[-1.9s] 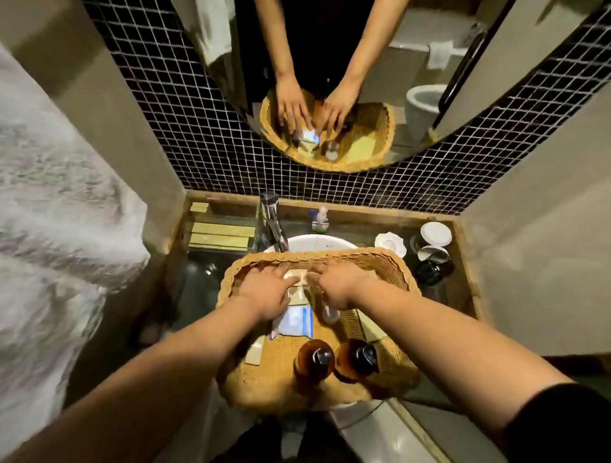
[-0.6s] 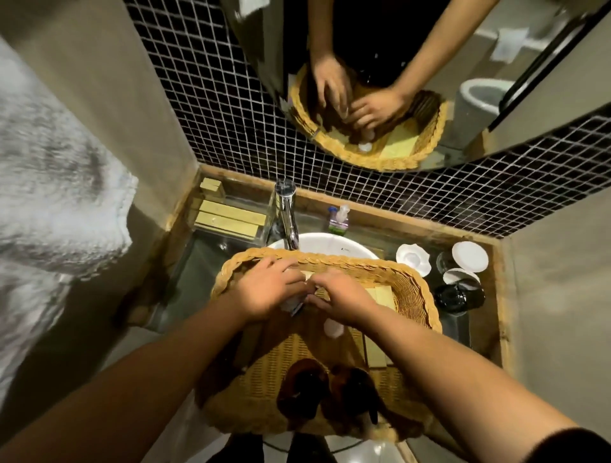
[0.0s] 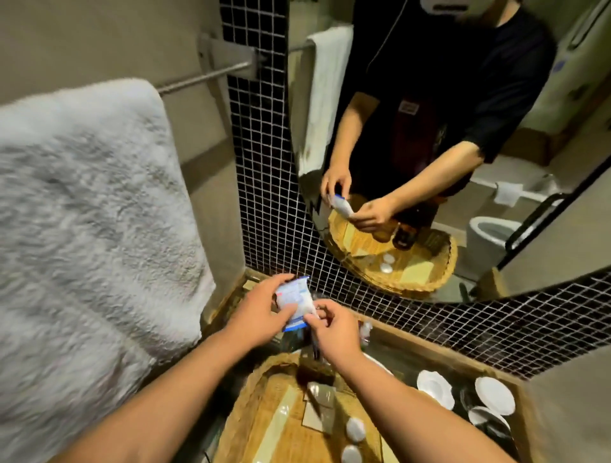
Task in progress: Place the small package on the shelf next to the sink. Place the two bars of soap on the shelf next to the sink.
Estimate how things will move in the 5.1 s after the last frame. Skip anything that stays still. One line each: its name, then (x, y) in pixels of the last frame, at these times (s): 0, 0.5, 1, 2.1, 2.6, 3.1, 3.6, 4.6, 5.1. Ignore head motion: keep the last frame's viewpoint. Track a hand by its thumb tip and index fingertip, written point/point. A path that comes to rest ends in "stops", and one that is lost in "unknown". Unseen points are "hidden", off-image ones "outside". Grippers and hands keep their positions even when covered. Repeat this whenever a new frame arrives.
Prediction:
blue and white sachet: (295, 302) (284, 280) (282, 294) (285, 299) stops
small tan soap box: (322, 394) (322, 394) (322, 394) (322, 394) (322, 394) (322, 394) (322, 394) (319, 406) (319, 431)
small tan soap box: (319, 417) (319, 417) (319, 417) (319, 417) (319, 417) (319, 417) (319, 417) (329, 430) (340, 426)
left hand: (292, 307)/(293, 274) (274, 279)/(283, 270) (279, 296)/(284, 294) (269, 323)/(272, 302) (278, 329)/(269, 303) (313, 414)/(313, 384) (314, 442)/(320, 394) (311, 421)/(327, 390) (324, 459)/(328, 397)
right hand: (305, 319)/(307, 313) (289, 281)/(296, 259) (280, 316)/(287, 292) (283, 341)/(293, 302) (290, 347)/(284, 309) (335, 435)/(327, 404) (329, 440)/(326, 419) (324, 443)/(331, 406) (335, 443)/(342, 407)

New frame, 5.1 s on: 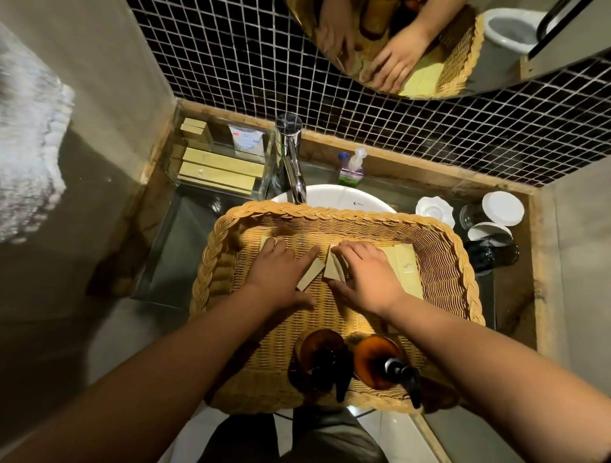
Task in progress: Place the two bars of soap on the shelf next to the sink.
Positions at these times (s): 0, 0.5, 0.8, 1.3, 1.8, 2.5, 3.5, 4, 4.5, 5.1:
small tan soap box: (310, 274) (303, 271) (305, 272) (285, 214) (198, 132) hidden hidden hidden hidden (208, 138)
small tan soap box: (333, 265) (333, 266) (328, 268) (315, 219) (239, 136) (213, 121) (205, 120) (213, 122) (217, 124) (209, 117)
left hand: (319, 298)/(317, 240) (312, 292)/(297, 245) (313, 291)/(302, 246) (304, 236)/(286, 184) (214, 154)/(191, 98) (187, 146)/(186, 125) (195, 194)/(202, 163) (190, 198)/(199, 164) (189, 193)/(195, 164) (198, 146)/(191, 131)
right hand: (329, 281)/(334, 247) (328, 285)/(338, 244) (322, 288)/(333, 244) (308, 245)/(314, 196) (232, 167)/(244, 116) (210, 143)/(219, 102) (203, 148)/(200, 127) (224, 169)/(212, 126) (232, 161)/(213, 129) (221, 145)/(225, 135)

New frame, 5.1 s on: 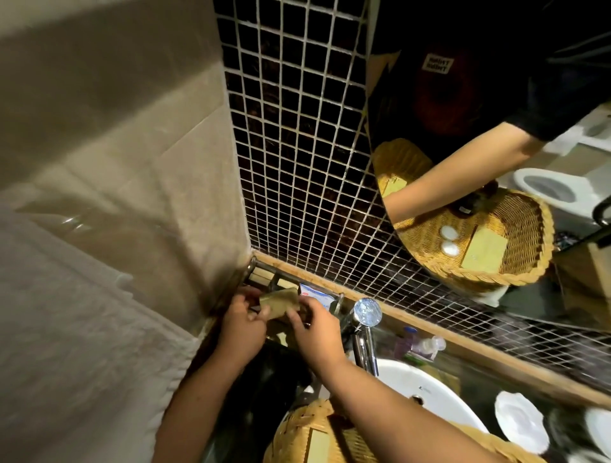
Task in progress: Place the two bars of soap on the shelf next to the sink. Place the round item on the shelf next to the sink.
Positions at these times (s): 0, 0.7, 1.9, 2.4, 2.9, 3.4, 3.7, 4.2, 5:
small tan soap box: (279, 304) (284, 301) (279, 289) stops
left hand: (266, 309)/(264, 294) (275, 319)/(271, 292) (263, 332)/(262, 288) (272, 317)/(271, 278) (271, 317)/(273, 280) (266, 320)/(262, 284) (290, 325)/(284, 284) outside outside
right hand: (289, 312)/(294, 297) (300, 303)/(295, 281) (271, 329)/(298, 286) (269, 319)/(295, 283) (280, 323)/(283, 292) (272, 329)/(284, 292) (305, 342)/(313, 293) outside outside

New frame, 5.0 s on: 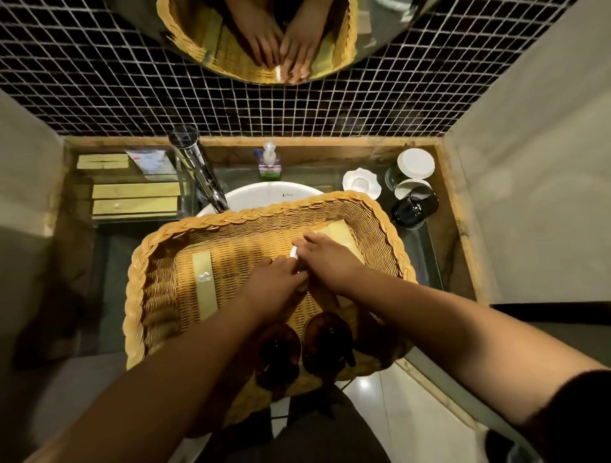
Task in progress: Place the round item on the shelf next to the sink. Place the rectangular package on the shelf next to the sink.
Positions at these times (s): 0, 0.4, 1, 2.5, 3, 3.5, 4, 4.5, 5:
round white wrapped soap: (295, 252) (311, 232) (339, 197) (378, 194) (361, 183) stops
round white wrapped soap: hidden hidden (318, 167) (368, 178) hidden hidden hidden hidden hidden
left hand: (302, 293)/(309, 272) (287, 282)/(298, 263) (299, 204)/(324, 178) (366, 190)/(372, 171) (327, 193)/(350, 178) (329, 192)/(348, 180) (326, 194)/(343, 180) (325, 192)/(341, 176) (335, 174)/(338, 157)
right hand: (306, 263)/(295, 246) (307, 265)/(301, 258) (335, 207)/(337, 193) (383, 195)/(385, 187) (362, 182)/(365, 171) (362, 196)/(361, 173) (350, 212)/(357, 181) (359, 207)/(365, 179) (381, 201)/(380, 163)

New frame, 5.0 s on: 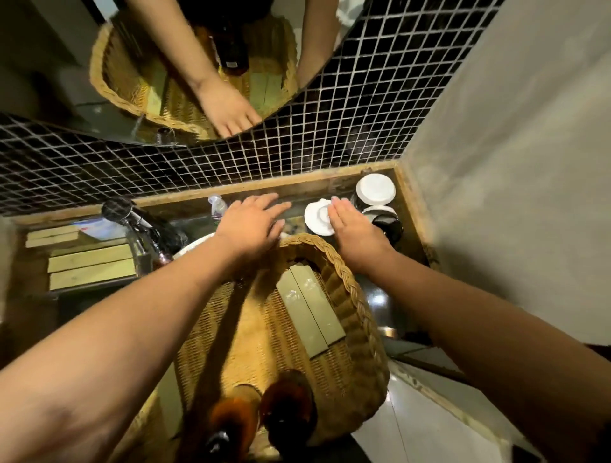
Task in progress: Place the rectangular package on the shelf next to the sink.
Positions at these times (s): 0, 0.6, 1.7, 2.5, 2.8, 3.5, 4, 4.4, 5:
long pale yellow box: (301, 313) (301, 313) (233, 312) (244, 352) (243, 347) (61, 282) (27, 280) (48, 266) (50, 263)
long pale yellow box: (318, 304) (318, 304) (250, 291) (246, 312) (247, 311) (143, 241) (95, 257) (75, 279) (53, 295)
left hand: (284, 220)/(288, 199) (280, 327)/(290, 292) (222, 359)/(222, 320) (223, 365)/(220, 330) (229, 368)/(232, 334) (42, 306)/(66, 255) (26, 309)/(53, 263) (72, 290)/(82, 250) (77, 291)/(83, 252)
right hand: (339, 238)/(332, 199) (295, 323)/(294, 285) (256, 344)/(234, 305) (273, 327)/(255, 301) (275, 322)/(261, 306) (194, 259)/(155, 239) (146, 286)/(96, 252) (138, 301)/(70, 277) (115, 324)/(50, 287)

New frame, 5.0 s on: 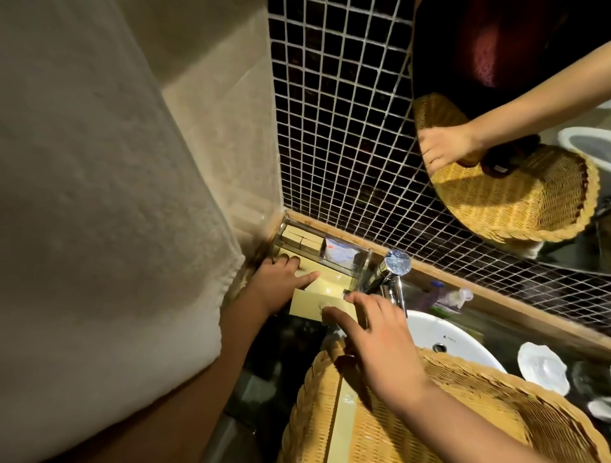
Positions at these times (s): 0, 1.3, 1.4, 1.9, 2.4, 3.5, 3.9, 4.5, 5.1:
long pale yellow box: (315, 271) (310, 272) (300, 272) (300, 272) hidden hidden hidden hidden hidden
long pale yellow box: (323, 308) (324, 299) (328, 292) (307, 256) (304, 271) (311, 277) stops
long narrow pale yellow box: (342, 422) (342, 422) (342, 422) (342, 422) (342, 422) (342, 422) (354, 402) (366, 430) (406, 356)
left hand: (295, 293)/(319, 266) (306, 321)/(310, 280) (304, 321)/(306, 289) (302, 314)/(307, 286) (279, 337)/(287, 305) (337, 326)/(339, 288) (356, 450)/(346, 407) outside/(353, 421) (383, 367)/(405, 326)
right hand: (350, 367)/(332, 305) (353, 353)/(324, 298) (357, 345)/(327, 288) (337, 299)/(306, 253) (310, 292)/(294, 270) (367, 326)/(356, 301) (394, 429)/(360, 385) (397, 423)/(372, 403) (449, 403)/(424, 356)

